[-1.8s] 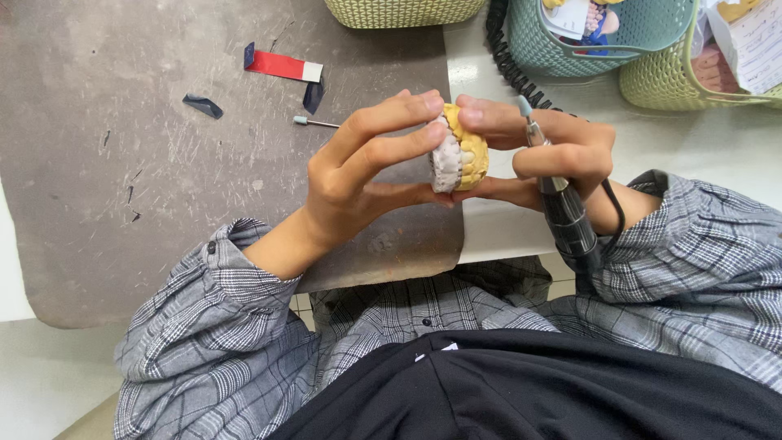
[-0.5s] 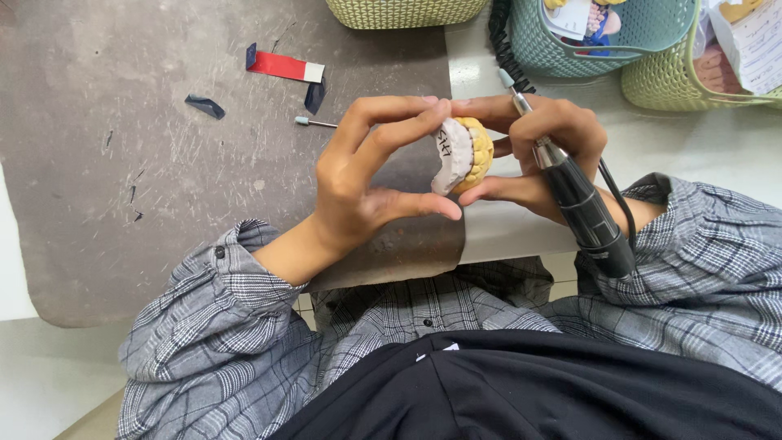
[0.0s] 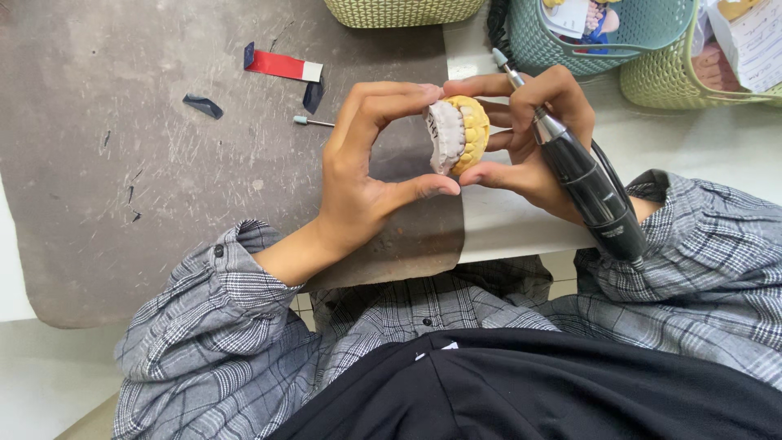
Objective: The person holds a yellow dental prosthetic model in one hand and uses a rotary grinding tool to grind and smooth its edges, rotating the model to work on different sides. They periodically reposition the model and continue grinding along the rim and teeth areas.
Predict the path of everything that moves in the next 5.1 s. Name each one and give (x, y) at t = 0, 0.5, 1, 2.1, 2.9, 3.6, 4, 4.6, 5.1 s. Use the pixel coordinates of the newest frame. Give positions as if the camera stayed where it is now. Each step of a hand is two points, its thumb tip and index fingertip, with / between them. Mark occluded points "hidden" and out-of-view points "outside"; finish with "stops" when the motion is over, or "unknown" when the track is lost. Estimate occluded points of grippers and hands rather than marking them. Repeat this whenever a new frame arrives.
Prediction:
yellow dental model: (472, 134) (468, 133) (473, 136) (472, 144) (474, 141) (467, 137) (476, 150) (488, 154) (484, 151)
white dental model: (445, 136) (441, 135) (443, 138) (445, 147) (448, 140) (440, 140) (450, 156) (462, 158) (462, 150)
black rotary grinding handpiece: (583, 177) (579, 184) (580, 195) (578, 200) (584, 183) (581, 180) (580, 194) (585, 198) (585, 186)
left hand: (457, 191)/(419, 105) (453, 192)/(422, 105) (453, 194)/(424, 108) (456, 205)/(430, 113) (457, 192)/(425, 101) (457, 194)/(423, 108) (457, 209)/(435, 125) (462, 215)/(450, 120) (468, 206)/(446, 111)
right hand: (465, 172)/(513, 112) (471, 177)/(518, 117) (472, 185)/(520, 130) (470, 196)/(517, 143) (470, 184)/(505, 130) (467, 177)/(510, 106) (473, 190)/(523, 129) (480, 196)/(533, 142) (474, 183)/(512, 119)

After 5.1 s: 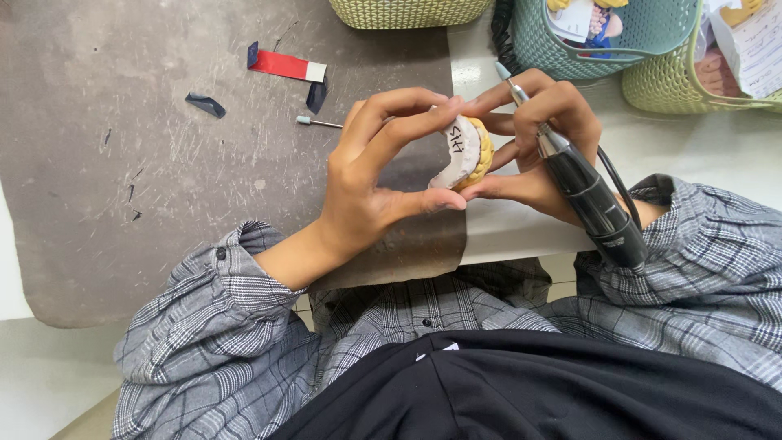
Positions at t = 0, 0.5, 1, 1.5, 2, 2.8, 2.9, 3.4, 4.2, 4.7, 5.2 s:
yellow dental model: (483, 153) (479, 174) (462, 171) (463, 191) (469, 196) (465, 200) (466, 199) (465, 194) (466, 203) (462, 176) (461, 171)
white dental model: (461, 152) (479, 173) (480, 167) (467, 162) (467, 167) (469, 174) (471, 172) (468, 166) (459, 176) (478, 161) (466, 158)
black rotary grinding handpiece: (583, 188) (580, 220) (592, 182) (584, 140) (574, 135) (571, 133) (571, 132) (576, 128) (573, 132) (583, 132) (590, 133)
left hand: (466, 207)/(446, 112) (472, 237)/(472, 139) (467, 200)/(459, 132) (464, 195)/(449, 147) (478, 205)/(443, 145) (469, 205)/(469, 153) (465, 201)/(474, 155) (464, 202)/(463, 145) (468, 226)/(453, 156) (465, 186)/(468, 145) (437, 154)/(437, 139)
right hand: (473, 184)/(511, 121) (471, 213)/(519, 164) (488, 210)/(514, 136) (515, 199)/(510, 146) (528, 190)/(508, 150) (522, 192)/(511, 153) (523, 191)/(511, 154) (520, 181)/(514, 155) (521, 182)/(508, 165) (511, 183)/(513, 144) (494, 181)/(506, 138)

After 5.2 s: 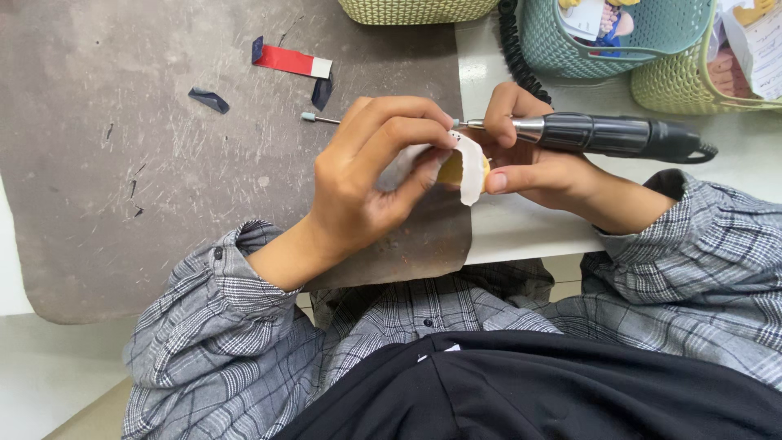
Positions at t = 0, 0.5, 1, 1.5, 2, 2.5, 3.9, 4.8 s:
yellow dental model: (462, 170) (486, 173) (485, 175) (479, 182) (450, 163) (433, 169) (438, 178) (436, 176)
white dental model: (467, 156) (391, 84) (412, 121) (407, 138) (402, 158) hidden hidden hidden
black rotary grinding handpiece: (591, 133) (591, 125) (585, 122) (580, 120) (593, 118) (620, 187) (618, 203) (617, 205)
left hand: (438, 153)/(439, 138) (384, 101)/(403, 77) (407, 133)/(413, 90) (471, 206)/(476, 145) (443, 179)/(445, 131) (418, 155)/(446, 147) (431, 162)/(438, 155) (430, 162)/(439, 156)
right hand: (495, 180)/(508, 137) (536, 188)/(530, 134) (535, 191)/(529, 134) (529, 198)/(527, 144) (514, 153)/(518, 141) (504, 155)/(521, 134) (473, 181)/(489, 170) (471, 186)/(485, 169)

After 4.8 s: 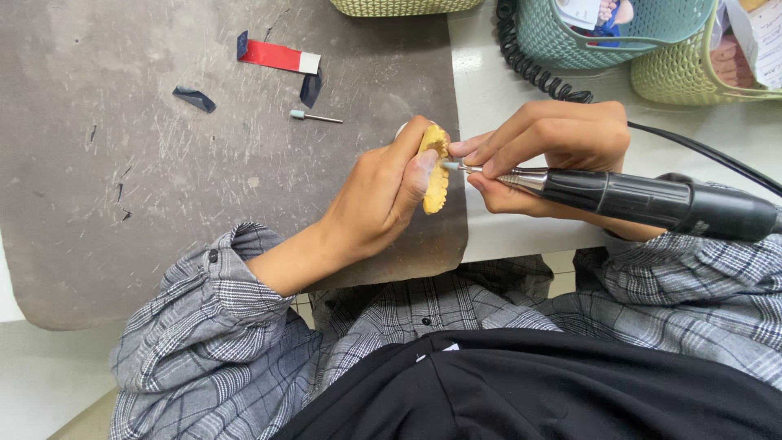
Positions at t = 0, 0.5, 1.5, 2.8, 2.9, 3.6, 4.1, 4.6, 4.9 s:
black rotary grinding handpiece: (617, 194) (625, 185) (619, 197) (595, 205) (595, 207) (593, 204) (608, 193) (600, 203) (598, 203)
left hand: (429, 155)/(437, 148) (430, 155)/(436, 148) (433, 158)/(438, 145) (431, 161)/(428, 125) stops
right hand: (470, 177)/(484, 161) (479, 175)/(497, 161) (469, 177)/(483, 162) (460, 163)/(487, 145) (460, 164)/(486, 147) (458, 164)/(480, 147) (466, 163)/(488, 146) (465, 164)/(483, 150) (460, 163)/(482, 149)

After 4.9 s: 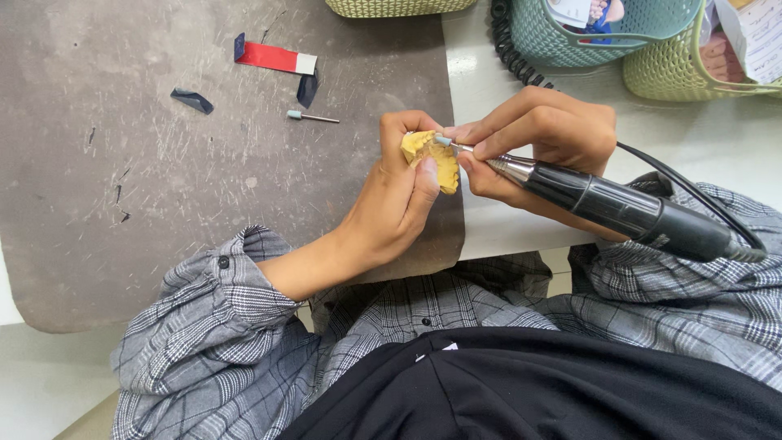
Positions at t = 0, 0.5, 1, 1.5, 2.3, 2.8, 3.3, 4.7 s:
yellow dental model: (431, 159) (430, 159) (424, 160) (419, 161) (432, 175) (422, 164) (435, 174) (478, 178)
black rotary grinding handpiece: (596, 200) (590, 202) (614, 188) (607, 213) (630, 168) (613, 167) (594, 193) (616, 178)
left hand: (430, 159)/(426, 126) (427, 161)/(424, 126) (421, 157)/(429, 129) (417, 158)/(428, 137) (438, 173)/(431, 149) (427, 172)/(408, 142) (430, 192)/(417, 162) (445, 181)/(468, 139)
right hand: (458, 162)/(480, 148) (457, 163)/(481, 149) (477, 154)/(499, 141) (480, 178)/(505, 155) (515, 147)/(536, 124) (515, 118)/(508, 129) (474, 186)/(511, 150) (510, 133)/(551, 108)

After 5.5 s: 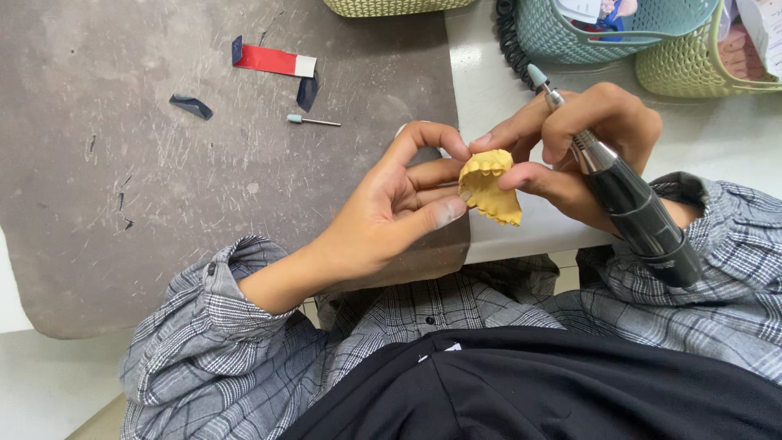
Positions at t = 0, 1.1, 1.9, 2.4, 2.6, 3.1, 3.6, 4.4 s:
yellow dental model: (489, 186) (501, 199) (468, 140) (453, 145) (457, 147) (454, 147) (440, 156) (470, 165)
black rotary grinding handpiece: (621, 189) (636, 176) (632, 161) (614, 172) (618, 163) (610, 166) (600, 184) (623, 151)
left hand: (456, 204)/(460, 152) (458, 208)/(472, 164) (446, 179)/(444, 115) (454, 184)/(437, 101) (458, 189)/(442, 108) (458, 188)/(437, 109) (452, 188)/(394, 137) (464, 198)/(466, 166)
right hand: (510, 178)/(550, 140) (532, 162)/(558, 123) (510, 114)/(549, 91) (491, 149)/(531, 115) (493, 143)/(533, 112) (485, 149)/(522, 109) (480, 167)/(522, 135) (496, 157)/(537, 134)

